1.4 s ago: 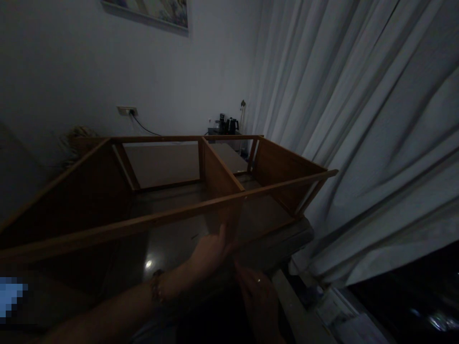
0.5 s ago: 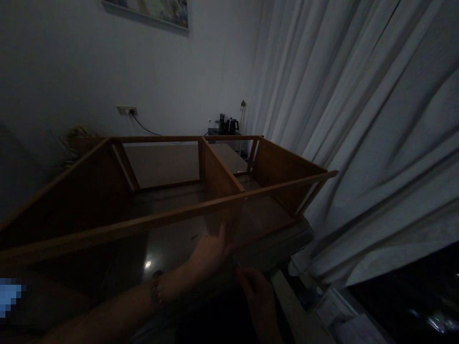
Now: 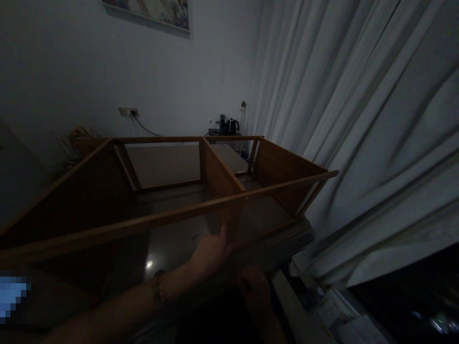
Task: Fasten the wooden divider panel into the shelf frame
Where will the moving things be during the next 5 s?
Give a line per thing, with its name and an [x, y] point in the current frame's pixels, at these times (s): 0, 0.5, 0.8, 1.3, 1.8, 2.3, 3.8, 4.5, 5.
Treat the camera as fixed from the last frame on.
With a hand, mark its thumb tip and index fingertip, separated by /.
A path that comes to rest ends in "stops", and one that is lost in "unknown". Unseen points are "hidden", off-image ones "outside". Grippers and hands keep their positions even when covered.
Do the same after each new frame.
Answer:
right hand: [238, 279]/[236, 277] [246, 272]/[240, 265] [248, 271]/[244, 271] [242, 274]/[242, 278] [246, 271]/[242, 265] [242, 277]/[235, 271] [240, 283]/[233, 267] [248, 265]/[242, 254] [248, 266]/[244, 259]

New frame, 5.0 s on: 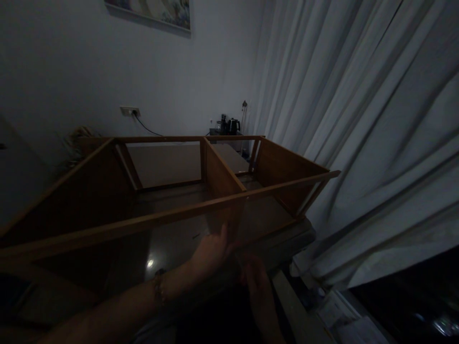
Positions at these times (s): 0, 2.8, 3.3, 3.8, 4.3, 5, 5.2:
small metal hex key: [238, 260] hidden [235, 262] [235, 261] [232, 267] stops

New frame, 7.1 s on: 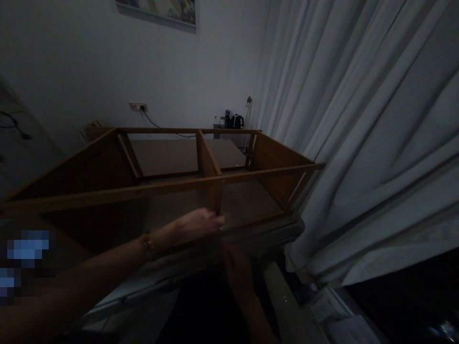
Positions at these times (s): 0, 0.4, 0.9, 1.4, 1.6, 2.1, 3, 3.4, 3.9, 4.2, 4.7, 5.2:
right hand: [227, 252]/[221, 246] [225, 256]/[219, 252] [223, 254]/[219, 256] [225, 252]/[221, 251] [228, 252]/[223, 250] [227, 256]/[218, 251] [229, 253]/[227, 254] [226, 256]/[223, 252] [222, 260]/[219, 254] [226, 255]/[221, 253] [236, 248]/[232, 245] [226, 256]/[223, 251]

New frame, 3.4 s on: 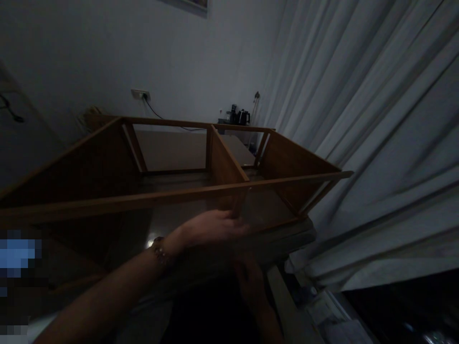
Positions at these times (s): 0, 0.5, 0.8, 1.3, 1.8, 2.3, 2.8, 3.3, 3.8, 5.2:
small metal hex key: [234, 256] [231, 255] [232, 255] [233, 251] [232, 249] [232, 250] [229, 255] [235, 247] [233, 246] [232, 257]
left hand: [230, 232]/[241, 235] [223, 219]/[222, 214] [227, 223]/[221, 220] [236, 228]/[223, 223] [236, 227]/[224, 226] [236, 229]/[224, 227] [235, 231]/[224, 226] [231, 223]/[223, 219] [237, 226]/[224, 223] [239, 225]/[227, 225]
right hand: [238, 265]/[234, 261] [233, 269]/[230, 262] [238, 264]/[231, 262] [249, 258]/[244, 253] [237, 265]/[233, 259] [238, 259]/[234, 252] [232, 270]/[229, 262] [243, 257]/[238, 249] [238, 261]/[235, 252] [233, 267]/[231, 261]

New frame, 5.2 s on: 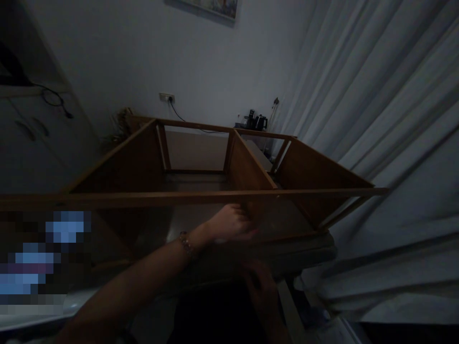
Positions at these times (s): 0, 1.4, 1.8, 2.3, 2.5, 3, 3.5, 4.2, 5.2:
small metal hex key: [245, 263] hidden hidden [251, 261] [251, 255] [251, 254] [253, 260] [247, 260] [249, 259]
left hand: [256, 232]/[242, 230] [263, 235]/[259, 228] [261, 236]/[255, 229] [256, 232]/[244, 230] stops

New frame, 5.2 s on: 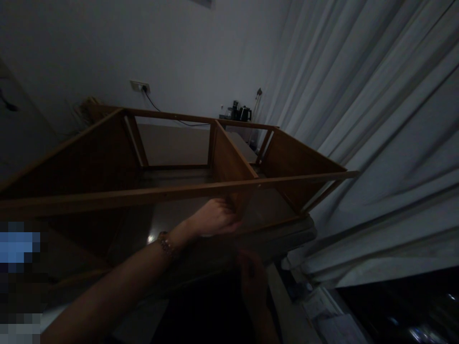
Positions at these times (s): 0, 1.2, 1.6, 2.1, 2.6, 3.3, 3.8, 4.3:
left hand: [241, 225]/[228, 223] [240, 224]/[228, 223] [240, 225]/[227, 223] [241, 225]/[228, 224] [238, 227]/[227, 223] [232, 168]/[240, 157] [247, 157]/[245, 173] [251, 156]/[244, 172]
right hand: [243, 259]/[239, 252] [242, 261]/[235, 254] [239, 259]/[236, 253] [241, 253]/[240, 248] [240, 256]/[233, 262] stops

